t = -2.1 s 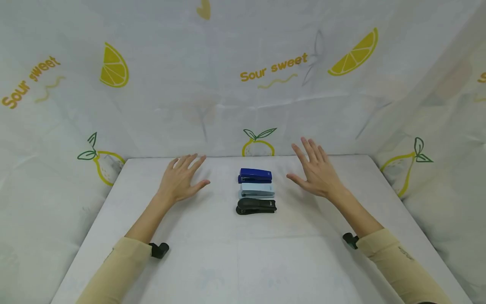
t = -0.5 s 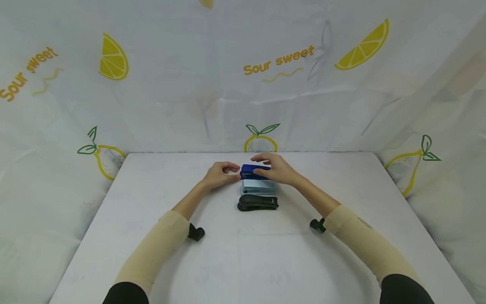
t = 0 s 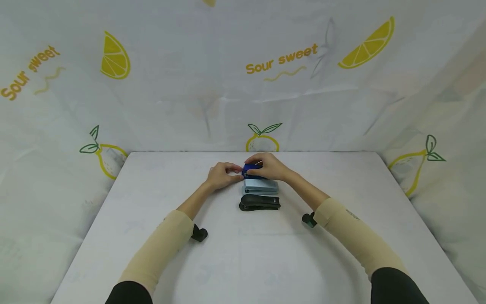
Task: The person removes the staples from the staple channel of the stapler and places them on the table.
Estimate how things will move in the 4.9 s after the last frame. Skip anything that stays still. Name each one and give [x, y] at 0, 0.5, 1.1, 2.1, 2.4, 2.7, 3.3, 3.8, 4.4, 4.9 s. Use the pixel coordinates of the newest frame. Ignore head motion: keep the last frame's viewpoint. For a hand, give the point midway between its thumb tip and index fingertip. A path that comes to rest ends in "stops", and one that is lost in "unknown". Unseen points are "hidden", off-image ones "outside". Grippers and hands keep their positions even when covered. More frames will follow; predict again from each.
right hand: [252, 168] [250, 169] [250, 169] [262, 158] [274, 155] [288, 153] [306, 157] [311, 164] [311, 165] [305, 159]

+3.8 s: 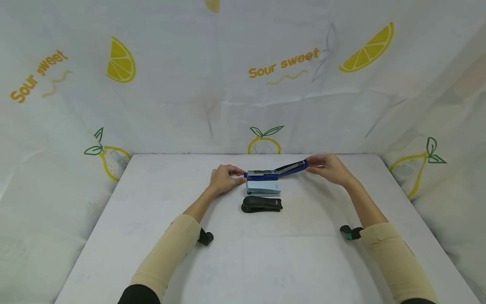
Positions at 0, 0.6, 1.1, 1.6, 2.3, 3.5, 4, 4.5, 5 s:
silver staple strip: hidden hidden hidden hidden hidden hidden hidden [258, 166] [273, 159]
right hand: [312, 166] [313, 167] [307, 161] [284, 167] [265, 172] [261, 173] [258, 173] [264, 167] [282, 161]

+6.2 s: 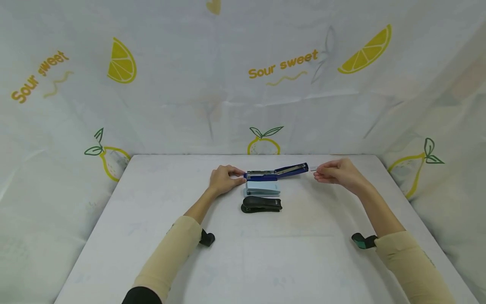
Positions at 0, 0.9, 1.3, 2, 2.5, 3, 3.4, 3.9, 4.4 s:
left hand: [250, 177] [250, 177] [250, 177] [250, 177] [250, 176] [248, 177] [248, 184] [249, 190] [250, 192]
right hand: [325, 170] [323, 175] [322, 176] [324, 177] [326, 170] [319, 165] [299, 168] [272, 177] [254, 184]

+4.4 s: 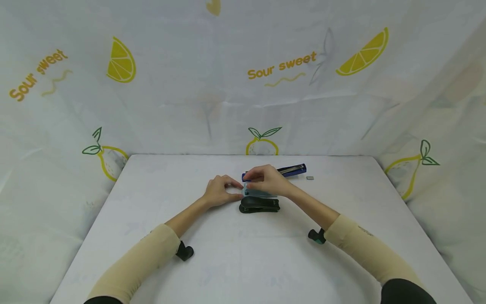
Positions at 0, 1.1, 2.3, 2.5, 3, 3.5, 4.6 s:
right hand: [252, 184] [253, 184] [303, 175] [309, 177] [315, 184] [310, 178] [270, 185]

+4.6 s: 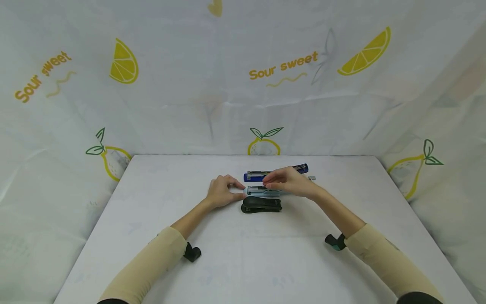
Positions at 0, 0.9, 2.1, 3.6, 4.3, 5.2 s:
silver staple strip: hidden hidden [255, 191] [278, 172] [310, 173] [318, 182]
right hand: [271, 185] [267, 191] [263, 189] [289, 175] [323, 175] [331, 183]

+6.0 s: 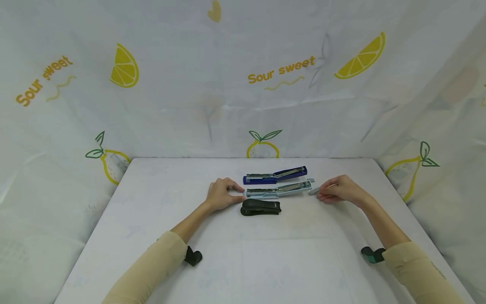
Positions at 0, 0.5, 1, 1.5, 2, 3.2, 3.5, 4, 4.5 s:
light blue stapler: [267, 193] [268, 193] [270, 194] [268, 195] [282, 191] stops
left hand: [250, 196] [250, 196] [250, 196] [250, 195] [249, 195] [249, 210] stops
right hand: [326, 192] [327, 196] [329, 196] [333, 185] [320, 181] [255, 204] [251, 207] [252, 206] [263, 199]

